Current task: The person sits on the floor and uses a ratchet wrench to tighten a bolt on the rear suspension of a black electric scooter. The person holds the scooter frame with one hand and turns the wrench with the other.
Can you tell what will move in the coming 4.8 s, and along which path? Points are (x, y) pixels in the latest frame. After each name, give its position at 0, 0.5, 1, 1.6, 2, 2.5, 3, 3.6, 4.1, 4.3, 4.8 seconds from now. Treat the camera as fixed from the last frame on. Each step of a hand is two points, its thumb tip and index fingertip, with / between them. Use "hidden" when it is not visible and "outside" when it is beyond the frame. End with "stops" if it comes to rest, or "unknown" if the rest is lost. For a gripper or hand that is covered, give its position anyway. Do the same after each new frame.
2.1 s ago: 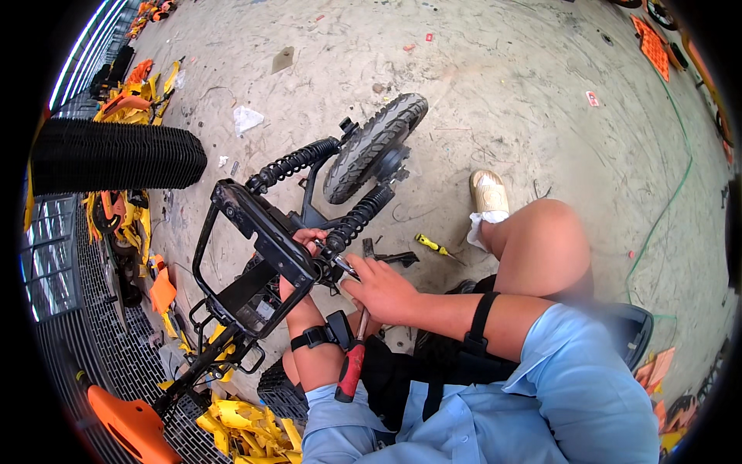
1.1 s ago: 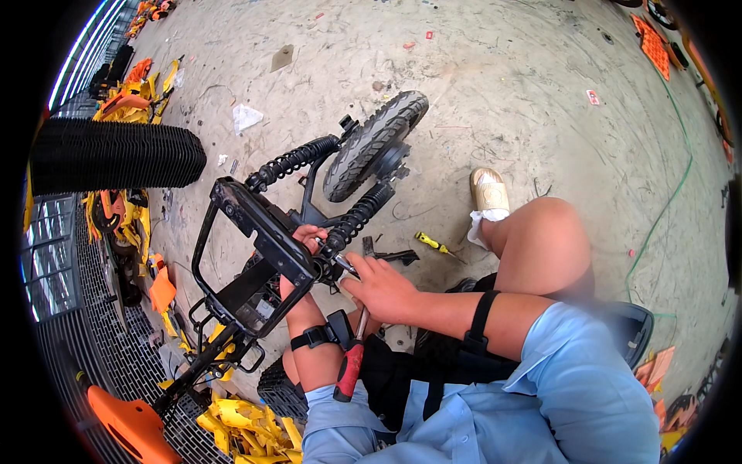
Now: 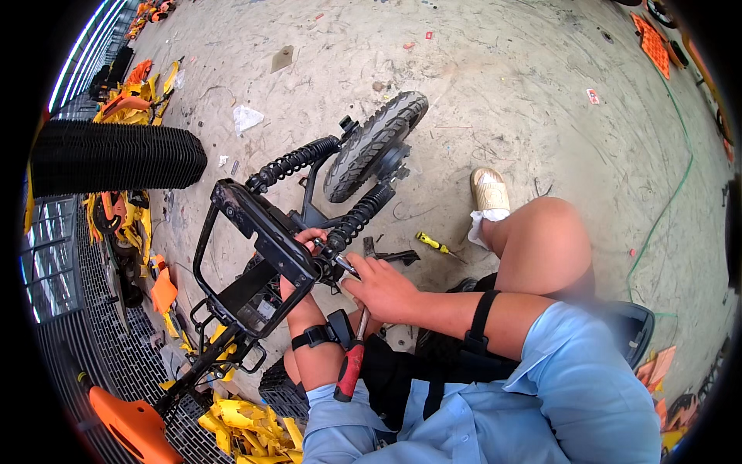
left hand: (313, 242)/(320, 235) (313, 240)/(320, 234) (314, 239)/(319, 233) (305, 240)/(318, 230) (297, 234)/(318, 228) (310, 238)/(313, 226) (314, 242)/(316, 227) (315, 243)/(313, 228) (315, 243)/(315, 227) (315, 243)/(314, 227) (312, 236)/(316, 226)

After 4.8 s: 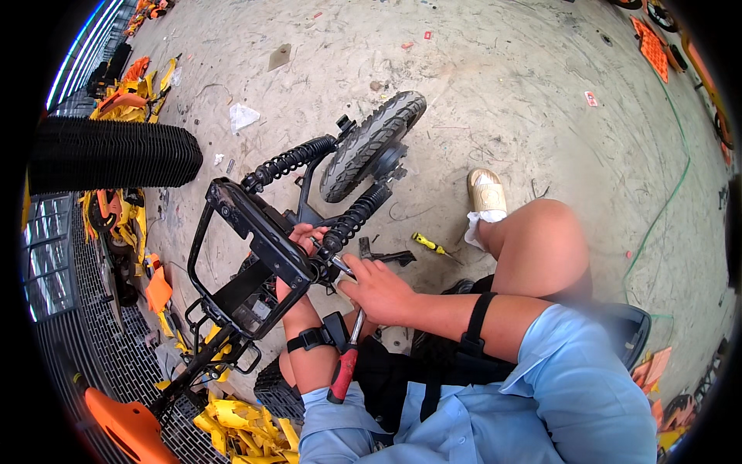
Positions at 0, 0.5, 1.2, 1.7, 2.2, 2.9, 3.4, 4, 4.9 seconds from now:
red-handled ratchet wrench: (356, 332) (356, 332) (355, 332) (356, 337) (354, 337) (355, 332) (356, 320) (463, 172) (457, 170)
dark metal bolt: hidden hidden hidden hidden hidden hidden hidden (326, 274) (332, 257)
small metal nut: (313, 240) (313, 243) (314, 244) hidden hidden hidden hidden (333, 298) (352, 279)
left hand: (307, 237)/(312, 227) (305, 230)/(313, 235) (302, 229)/(310, 236) (292, 236)/(302, 236) (304, 250)/(309, 243) (300, 244)/(309, 238) (304, 245)/(312, 244) (324, 291)/(330, 291) (336, 264)/(346, 257)
right hand: (361, 299)/(350, 288) (359, 296)/(351, 288) (362, 304)/(349, 290) (363, 315)/(347, 298) (364, 325)/(347, 311) (361, 317)/(349, 306) (366, 310)/(354, 295) (379, 202)/(377, 193) (389, 197)/(383, 191)

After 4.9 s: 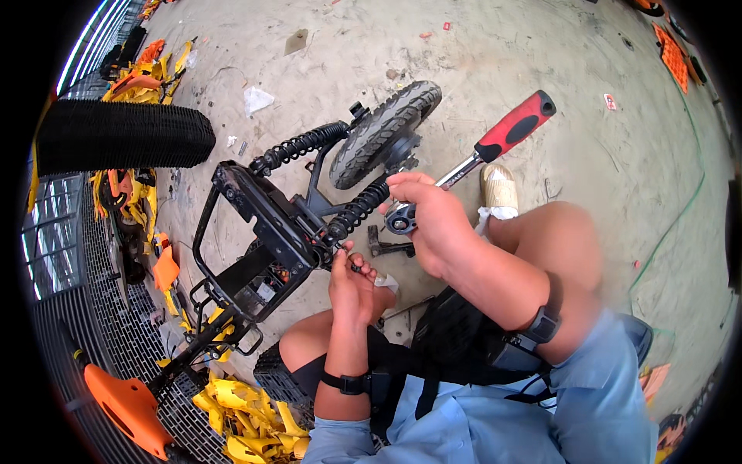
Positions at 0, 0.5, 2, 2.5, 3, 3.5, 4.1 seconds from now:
red-handled ratchet wrench: (468, 165) (466, 165) (207, 250) (239, 241) (238, 246) (224, 268) (224, 268)
dark metal bolt: (337, 245) (346, 252) (397, 244) (393, 245) (389, 246) (385, 246) (358, 233)
small metal nut: (356, 268) (364, 268) hidden hidden hidden hidden (372, 268)
left hand: (340, 252)/(352, 246) (352, 256)/(364, 255) (399, 258)/(399, 256) (421, 266)/(407, 243) (429, 271)/(417, 242) (381, 263)/(393, 264) (359, 256)/(373, 244)
right hand: (396, 188)/(391, 182) (394, 187)/(389, 181) (241, 295)/(261, 293) (255, 270)/(261, 269) (238, 270)/(251, 241) (387, 160)/(390, 168) (356, 239)/(361, 244)

